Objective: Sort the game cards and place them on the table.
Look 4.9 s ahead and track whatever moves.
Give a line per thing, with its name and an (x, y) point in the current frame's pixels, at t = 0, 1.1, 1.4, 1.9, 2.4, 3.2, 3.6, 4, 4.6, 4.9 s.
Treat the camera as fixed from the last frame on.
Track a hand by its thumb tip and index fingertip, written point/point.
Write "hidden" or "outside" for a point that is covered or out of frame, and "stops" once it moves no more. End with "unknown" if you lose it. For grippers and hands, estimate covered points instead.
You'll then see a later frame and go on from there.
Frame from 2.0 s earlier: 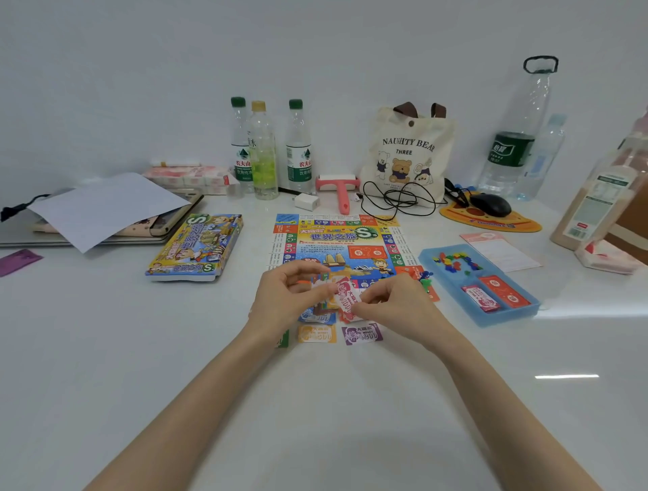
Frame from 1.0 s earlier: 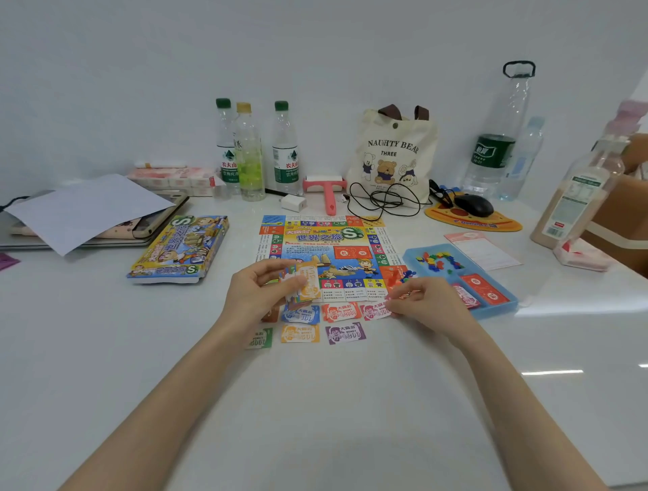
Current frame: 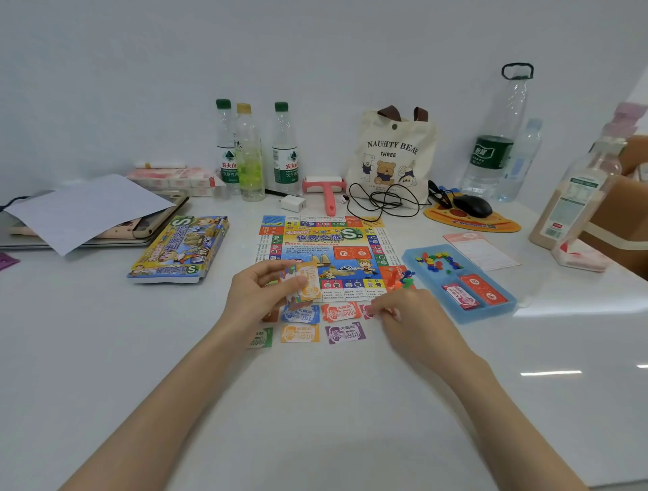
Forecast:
stack of game cards: (303, 284) (304, 273) (283, 263) (281, 262) (272, 260) (265, 256) (269, 258) (279, 263) (288, 273) (284, 271)
orange game card: (309, 282) (343, 270) (350, 270) (329, 284) (323, 291) (295, 333) (291, 334) (297, 338) stops
blue game card: hidden (313, 270) (292, 260) (289, 259) (280, 257) (269, 253) (273, 256) (285, 261) (303, 282) (305, 269)
left hand: (305, 279)/(297, 264) (305, 275)/(296, 267) (285, 267)/(280, 260) (281, 266)/(274, 258) (273, 263)/(267, 256) (265, 260)/(257, 254) (268, 262)/(261, 255) (280, 269)/(275, 262) (296, 281)/(290, 265) (292, 276)/(286, 263)
right hand: (382, 305)/(365, 302) (336, 280)/(326, 286) (349, 282)/(351, 266) (336, 276)/(338, 278) (320, 280)/(324, 272) (286, 324)/(289, 320) (300, 320)/(280, 319) (313, 279)/(303, 273) (317, 265)/(318, 267) (322, 256)/(328, 265)

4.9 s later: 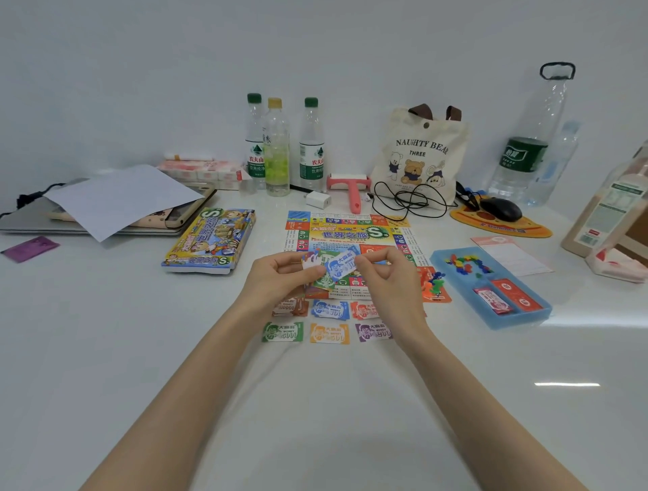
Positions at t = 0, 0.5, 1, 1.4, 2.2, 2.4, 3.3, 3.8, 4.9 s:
stack of game cards: (318, 266) (315, 259) (295, 251) (299, 255) (322, 274) (319, 273) (274, 248) (273, 247) (308, 258)
blue game card: (341, 265) (330, 276) (333, 294) (330, 310) stops
green game card: hidden (323, 257) (301, 252) (305, 255) (328, 289) (331, 285) (294, 315) (280, 332) (282, 332)
orange game card: hidden hidden hidden hidden hidden hidden (279, 253) (279, 253) (324, 268)
left hand: (325, 272)/(319, 259) (320, 267)/(314, 256) (299, 254)/(293, 244) (302, 255)/(296, 245) (331, 282)/(324, 265) (329, 279)/(319, 261) (275, 247)/(268, 240) (276, 247)/(269, 239) (315, 265)/(307, 251)
right hand: (356, 253)/(362, 263) (345, 268)/(344, 267) (344, 285)/(342, 283) (338, 299)/(339, 298) (337, 275)/(342, 277) (339, 273)/(342, 276) (302, 306)/(307, 304) (287, 321)/(293, 319) (336, 265)/(329, 273)

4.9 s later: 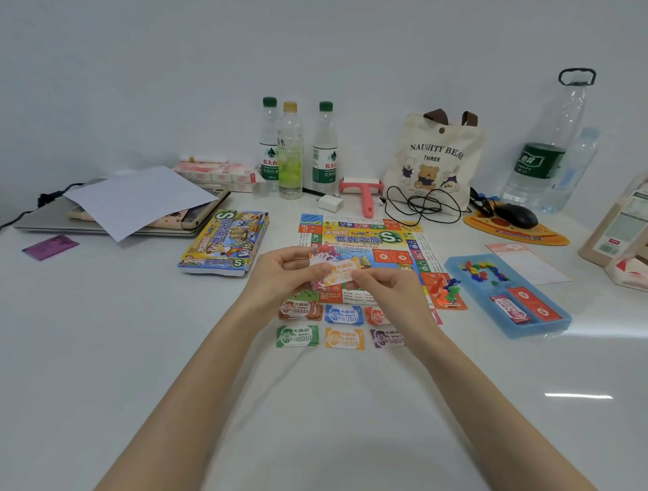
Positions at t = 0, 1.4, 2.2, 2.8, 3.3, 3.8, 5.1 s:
stack of game cards: (324, 262) (306, 258) (307, 259) (307, 259) (309, 261) (332, 276) (352, 280)
orange game card: (340, 272) (344, 331) (343, 344) stops
pink game card: hidden (311, 261) (313, 262) (314, 264) (315, 264) (341, 283) (437, 315)
left hand: (331, 269)/(322, 255) (306, 257)/(296, 244) (308, 258)/(299, 245) (308, 258)/(298, 246) (309, 259)/(300, 247) (335, 278)/(329, 262) (356, 281)/(348, 264)
right hand: (353, 270)/(345, 278) (351, 321)/(355, 323) (349, 333)/(361, 335) (334, 345)/(341, 321) (335, 339)/(340, 323) (351, 276)/(352, 267) (427, 299)/(425, 299)

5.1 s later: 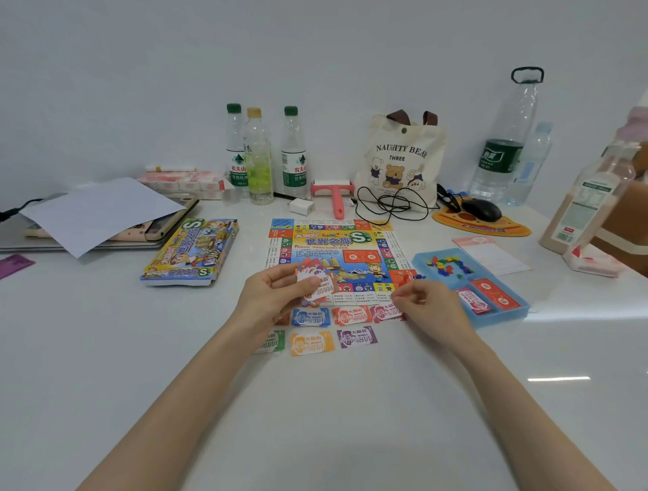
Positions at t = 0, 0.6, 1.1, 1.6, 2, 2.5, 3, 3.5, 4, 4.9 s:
stack of game cards: (315, 282) (315, 284) (321, 287) (319, 292) (303, 275) (253, 253) (257, 256) (293, 271) (294, 281) (292, 271)
pink game card: (387, 312) (372, 317) stops
brown game card: (320, 286) (320, 289) (328, 294) (335, 298) (332, 292) (266, 306) (268, 316) stops
blue game card: hidden hidden hidden hidden (306, 278) (258, 256) (260, 261) (298, 278) (315, 280) (302, 268)
left hand: (318, 283)/(312, 267) (321, 284)/(313, 269) (330, 289)/(319, 272) (327, 294)/(318, 274) (306, 278)/(296, 260) (254, 253)/(243, 240) (259, 259)/(252, 246) (300, 274)/(292, 259) (301, 280)/(292, 265) (298, 271)/(291, 257)
right hand: (392, 296)/(391, 296) (390, 298)/(391, 294) (336, 294)/(340, 296) (343, 299)/(346, 297) (346, 289)/(345, 288) (273, 295)/(279, 296) (279, 294)/(281, 289) (307, 276)/(314, 271) (325, 271)/(329, 265) (309, 274)/(317, 268)

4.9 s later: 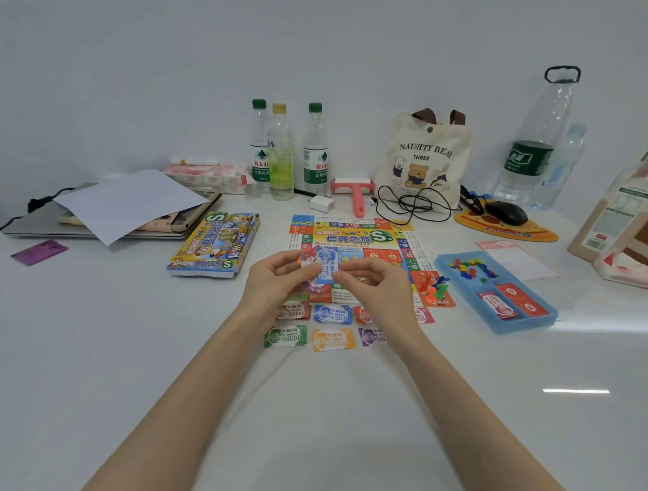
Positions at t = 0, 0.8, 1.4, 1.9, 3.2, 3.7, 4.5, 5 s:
stack of game cards: (316, 267) (295, 258) (299, 261) (298, 260) (297, 259) (303, 265) (329, 281) (328, 279)
blue game card: (327, 264) (349, 268) (333, 302) (330, 314) stops
purple game card: hidden (300, 263) (304, 265) (303, 264) (302, 264) (308, 269) (340, 276) (344, 260)
left hand: (322, 267)/(315, 253) (297, 258)/(288, 245) (302, 258)/(293, 247) (300, 258)/(291, 247) (300, 257)/(291, 247) (307, 263)/(299, 253) (333, 283)/(329, 269) (333, 277)/(329, 260)
right hand: (334, 271)/(342, 265) (355, 275)/(354, 267) (344, 300)/(339, 296) (338, 311)/(337, 303) (329, 316)/(327, 298) (331, 279)/(331, 275) (349, 257)/(348, 260) (348, 260)/(352, 260)

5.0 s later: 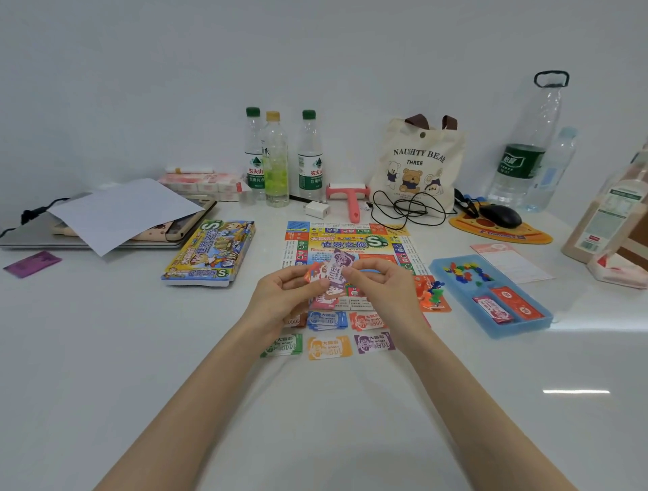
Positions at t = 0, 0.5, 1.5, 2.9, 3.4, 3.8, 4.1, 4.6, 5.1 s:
stack of game cards: (323, 286) (323, 281) (322, 281) (273, 261) (261, 259) (261, 256) (262, 255) (264, 256) (288, 263)
purple game card: (339, 266) (368, 302) (369, 347) stops
reddish-brown game card: hidden (329, 278) (329, 280) (321, 302) (282, 316) (277, 317) (278, 317) (277, 321) (283, 320)
left hand: (328, 284)/(323, 267) (326, 282)/(318, 268) (327, 284)/(319, 269) (278, 261)/(271, 250) (267, 256)/(261, 245) (265, 254)/(260, 244) (265, 253)/(260, 242) (266, 253)/(260, 243) (294, 261)/(291, 252)
right hand: (342, 267)/(347, 267) (368, 292)/(365, 288) (369, 335)/(373, 338) (327, 291)/(324, 294) (289, 305)/(289, 303) (278, 317)/(282, 296) (273, 326)/(279, 304) (273, 325)/(277, 306) (294, 275)/(301, 275)

